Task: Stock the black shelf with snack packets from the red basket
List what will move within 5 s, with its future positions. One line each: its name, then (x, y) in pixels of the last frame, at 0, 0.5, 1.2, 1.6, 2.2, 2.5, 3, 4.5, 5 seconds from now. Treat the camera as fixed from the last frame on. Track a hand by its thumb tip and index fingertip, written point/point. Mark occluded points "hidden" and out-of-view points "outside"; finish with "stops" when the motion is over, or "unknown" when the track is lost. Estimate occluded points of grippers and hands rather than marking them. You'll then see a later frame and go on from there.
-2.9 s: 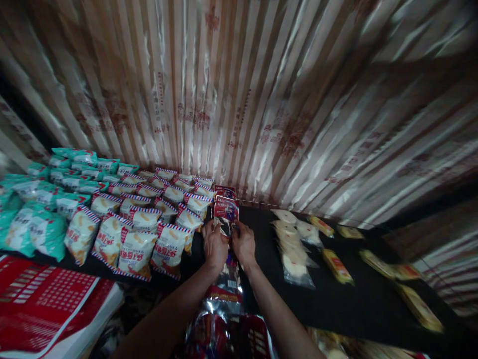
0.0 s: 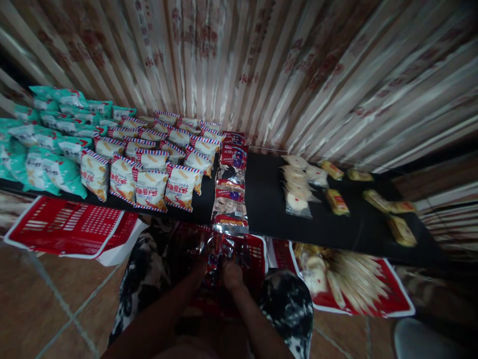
red and silver snack packet: hidden (221, 269) (239, 300) (260, 277) (242, 193) (236, 182) (234, 179) (232, 174) (232, 174)
left hand: (213, 253)/(214, 259) (219, 270)/(216, 256) (233, 302)/(231, 295) (246, 283)/(246, 276) (232, 207)/(236, 196) (226, 193)/(231, 184) (226, 191)/(229, 181) (195, 257)/(198, 258) (188, 246)/(193, 252)

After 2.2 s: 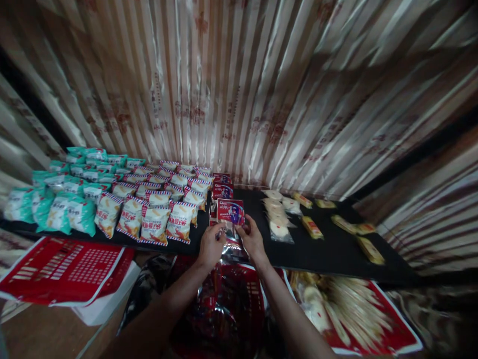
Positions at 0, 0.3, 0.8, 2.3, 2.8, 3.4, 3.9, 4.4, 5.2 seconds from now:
red and silver snack packet: (230, 222) (225, 213) (223, 210) (221, 207) stops
red and silver snack packet: hidden hidden hidden hidden hidden hidden (222, 321) (243, 311) (224, 229)
left hand: (222, 235)/(225, 225) (217, 223)/(221, 215) (217, 222)/(219, 214) (191, 297)/(194, 299) (184, 285)/(189, 292) (210, 315)/(210, 321) (212, 335)/(210, 320) (234, 322)/(223, 294) (218, 234)/(219, 222)
right hand: (237, 225)/(243, 215) (233, 217)/(233, 209) (231, 215)/(229, 208) (201, 313)/(193, 311) (204, 302)/(197, 291) (209, 315)/(199, 312) (222, 343)/(218, 332) (255, 308)/(255, 287) (233, 225)/(234, 216)

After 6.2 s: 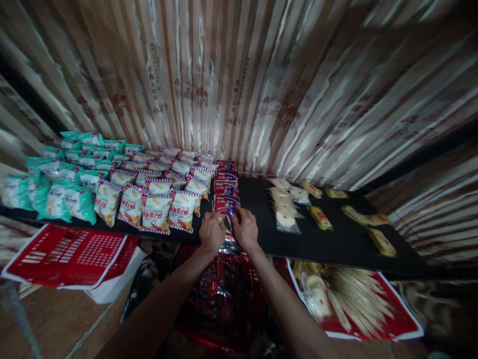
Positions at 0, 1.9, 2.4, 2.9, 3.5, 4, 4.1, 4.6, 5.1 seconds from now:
red and silver snack packet: hidden hidden (211, 310) (207, 338) (236, 350) (246, 201) (243, 192) (230, 174) (226, 175)
left hand: (221, 222)/(220, 215) (210, 290)/(211, 281) unknown

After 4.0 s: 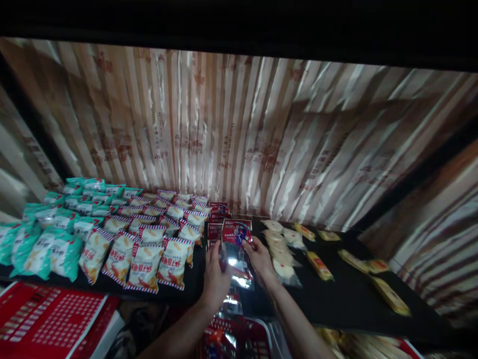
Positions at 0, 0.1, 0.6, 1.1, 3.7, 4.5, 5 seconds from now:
red and silver snack packet: (236, 249) (234, 239) (221, 217) (218, 219) (217, 223) stops
red and silver snack packet: hidden hidden hidden hidden hidden outside (229, 334)
left hand: (228, 265)/(219, 242) (226, 256)/(224, 238) (218, 237)/(219, 226) (220, 235)/(218, 224) unknown
right hand: (242, 240)/(243, 240) (238, 228)/(238, 228) (228, 212)/(231, 204) (225, 212)/(226, 208) outside/(187, 345) outside (238, 324)/(229, 314)

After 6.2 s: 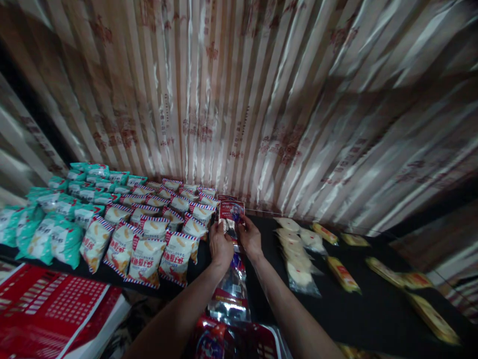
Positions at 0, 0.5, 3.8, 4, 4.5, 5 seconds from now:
red and silver snack packet: hidden hidden outside outside outside (253, 320)
left hand: (224, 237)/(225, 222) (222, 236)/(222, 223) outside outside outside outside/(231, 326)

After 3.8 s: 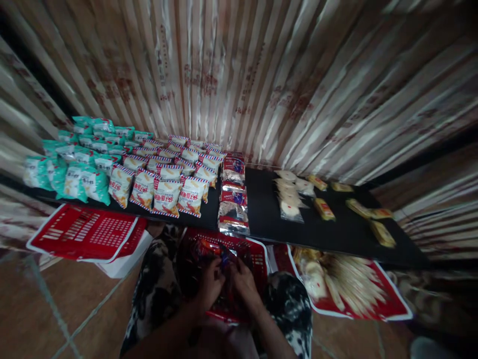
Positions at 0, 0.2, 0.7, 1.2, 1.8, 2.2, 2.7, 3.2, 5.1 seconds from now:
red and silver snack packet: (226, 269) (229, 283) (247, 293) (258, 239) (241, 189) (236, 184) stops
left hand: (222, 277)/(222, 262) (234, 298)/(229, 269) (247, 307)/(246, 297) (240, 253)/(239, 234) (229, 204)/(230, 194) (227, 199)/(228, 191) (228, 200)/(227, 192) (230, 227)/(238, 217) (212, 269)/(212, 264)

